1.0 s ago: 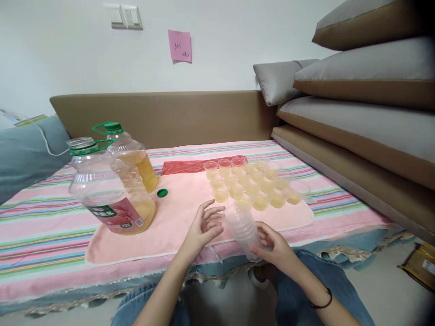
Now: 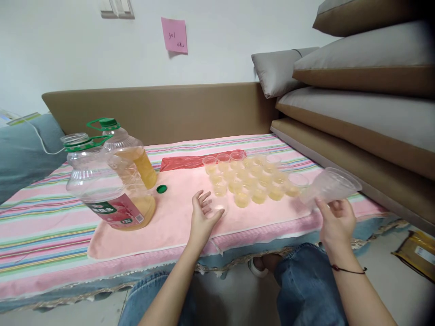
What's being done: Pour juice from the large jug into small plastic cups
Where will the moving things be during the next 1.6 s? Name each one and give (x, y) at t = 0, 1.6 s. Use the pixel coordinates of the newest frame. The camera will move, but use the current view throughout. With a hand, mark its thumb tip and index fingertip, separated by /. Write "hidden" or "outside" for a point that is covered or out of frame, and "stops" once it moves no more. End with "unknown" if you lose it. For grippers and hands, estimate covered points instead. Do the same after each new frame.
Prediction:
left hand: (223, 209)/(204, 192) (146, 196)/(72, 206)
right hand: (314, 199)/(326, 197) (301, 197)/(352, 183)

